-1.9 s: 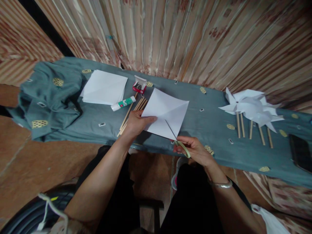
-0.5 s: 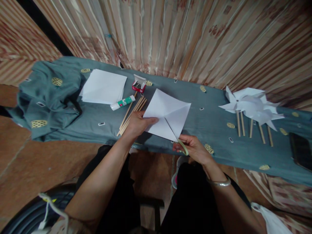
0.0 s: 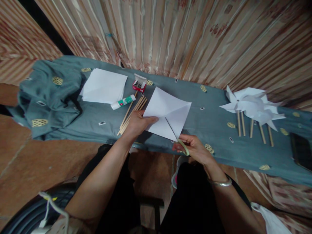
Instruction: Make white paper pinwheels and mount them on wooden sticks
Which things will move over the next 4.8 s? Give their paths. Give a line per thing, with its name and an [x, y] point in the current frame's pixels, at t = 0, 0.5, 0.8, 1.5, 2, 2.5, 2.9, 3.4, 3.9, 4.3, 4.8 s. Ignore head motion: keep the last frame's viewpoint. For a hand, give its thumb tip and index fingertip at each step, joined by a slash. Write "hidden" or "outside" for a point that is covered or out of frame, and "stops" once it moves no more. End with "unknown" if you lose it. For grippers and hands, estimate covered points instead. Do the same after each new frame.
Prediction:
creased white paper square: [165, 114] [166, 119] [174, 136] [177, 112] [160, 101] [158, 99] [163, 101] stops
scissors with pale green handles: [179, 141] [222, 124] [195, 129] [195, 117] [183, 131] [177, 142] [177, 139] stops
left hand: [159, 119]/[156, 117] [158, 123]/[155, 122] [166, 136]/[165, 134] [186, 133]/[178, 117] [157, 105]/[156, 105] [156, 104]/[154, 103] [160, 107]/[159, 106] [164, 114]/[162, 111] stops
right hand: [173, 148]/[172, 147] [208, 133]/[209, 122] [190, 133]/[193, 119] [186, 119]/[190, 114] [174, 136]/[173, 132] [170, 149]/[170, 149] [172, 144]/[171, 147] [171, 144]/[170, 146] [171, 143]/[170, 146] [171, 144]/[171, 145] [170, 145]/[171, 143]

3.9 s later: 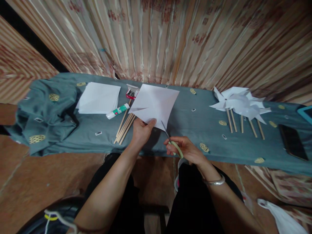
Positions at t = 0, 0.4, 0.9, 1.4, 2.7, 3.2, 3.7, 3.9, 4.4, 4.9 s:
creased white paper square: [154, 106] [154, 107] [153, 106] [156, 108] [160, 109] [162, 110] [162, 112] stops
left hand: [156, 119]/[156, 115] [156, 119]/[155, 115] [156, 119]/[154, 115] [158, 121]/[156, 119] [160, 124]/[158, 121] [163, 125]/[160, 120] [165, 126]/[161, 121] stops
right hand: [164, 146]/[165, 149] [164, 147]/[166, 148] [164, 148]/[165, 146] [163, 149]/[165, 145] [163, 148]/[166, 144] [164, 146]/[164, 143] [164, 146]/[164, 142] [163, 146]/[165, 143] stops

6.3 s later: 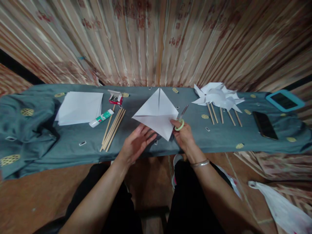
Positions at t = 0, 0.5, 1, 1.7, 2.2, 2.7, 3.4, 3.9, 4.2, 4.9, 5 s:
creased white paper square: [158, 115] [137, 115] [133, 112] [134, 112] [133, 112] [133, 113] [137, 114] [139, 115] [139, 115] [141, 117] [143, 117]
scissors with pale green handles: [180, 120] [165, 131] [154, 149] [153, 148] [153, 147] [152, 147] [154, 146] [153, 145] [153, 144] stops
left hand: [143, 126]/[149, 123] [130, 121]/[133, 115] [126, 118]/[129, 112] [127, 118]/[129, 113] [127, 119]/[129, 113] [127, 119]/[129, 113] [131, 120]/[133, 114] [132, 121]/[136, 116] [132, 121]/[136, 116] [135, 122]/[139, 118] [135, 123]/[140, 118]
right hand: [169, 120]/[172, 120] [159, 133]/[158, 135] [148, 156]/[149, 157] [147, 153]/[148, 156] [147, 153]/[148, 156] [146, 154]/[148, 155] [146, 153]/[148, 152] [145, 152]/[148, 149] stops

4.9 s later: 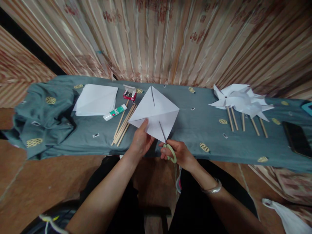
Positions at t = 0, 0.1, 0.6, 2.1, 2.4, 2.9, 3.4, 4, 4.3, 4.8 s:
creased white paper square: [155, 114] [156, 115] [155, 115] [155, 115] [156, 115] [157, 116] [157, 116] [156, 116] [156, 116] [142, 113]
scissors with pale green handles: [167, 144] [167, 143] [167, 143] [168, 143] [167, 143] [168, 143] [167, 143] [167, 142] [166, 142] [190, 152]
left hand: [148, 120]/[152, 115] [148, 120]/[153, 116] [148, 121]/[153, 117] [149, 121]/[152, 116] [148, 121]/[153, 118] [150, 121]/[154, 118] [149, 121]/[153, 118] [149, 121]/[153, 119] [148, 121]/[153, 118] [135, 117]/[138, 111]
right hand: [158, 150]/[160, 149] [158, 150]/[159, 149] [158, 149]/[160, 149] [160, 148]/[160, 150] [160, 148]/[160, 151] [162, 145]/[161, 150] [159, 147]/[163, 151] [158, 149]/[162, 148] [158, 149]/[161, 149] [187, 156]/[180, 153]

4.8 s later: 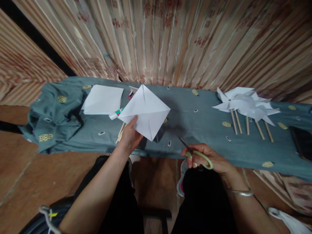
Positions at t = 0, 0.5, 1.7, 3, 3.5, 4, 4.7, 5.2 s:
creased white paper square: [146, 112] [170, 137] [148, 111] [154, 112] [153, 113] [152, 111] [151, 112] [154, 114]
scissors with pale green handles: [192, 152] [194, 128] [172, 142] [169, 146] stops
left hand: [139, 117]/[142, 111] [161, 129]/[165, 130] [140, 113]/[138, 105] [147, 113]/[145, 106] [147, 113]/[143, 106] [145, 113]/[142, 105] [144, 113]/[142, 105] [147, 115]/[146, 108]
right hand: [189, 155]/[182, 153] [184, 137]/[185, 130] [166, 144]/[165, 146] [163, 150]/[163, 154] stops

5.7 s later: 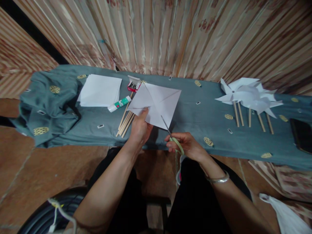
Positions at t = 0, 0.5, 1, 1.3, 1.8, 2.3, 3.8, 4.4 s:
creased white paper square: [155, 105] [159, 106] stops
left hand: [148, 107]/[147, 99] [151, 110]/[150, 102] [151, 110]/[150, 102] [154, 112]/[154, 105] [155, 112]/[154, 105] [156, 113]/[156, 108] [163, 119]/[161, 115] [161, 119]/[157, 114]
right hand: [165, 145]/[167, 145] [164, 145]/[166, 143] [165, 144]/[167, 142] [165, 144]/[166, 142] [164, 141]/[165, 137] [163, 141]/[165, 132] [164, 143]/[165, 134] [166, 146]/[165, 137]

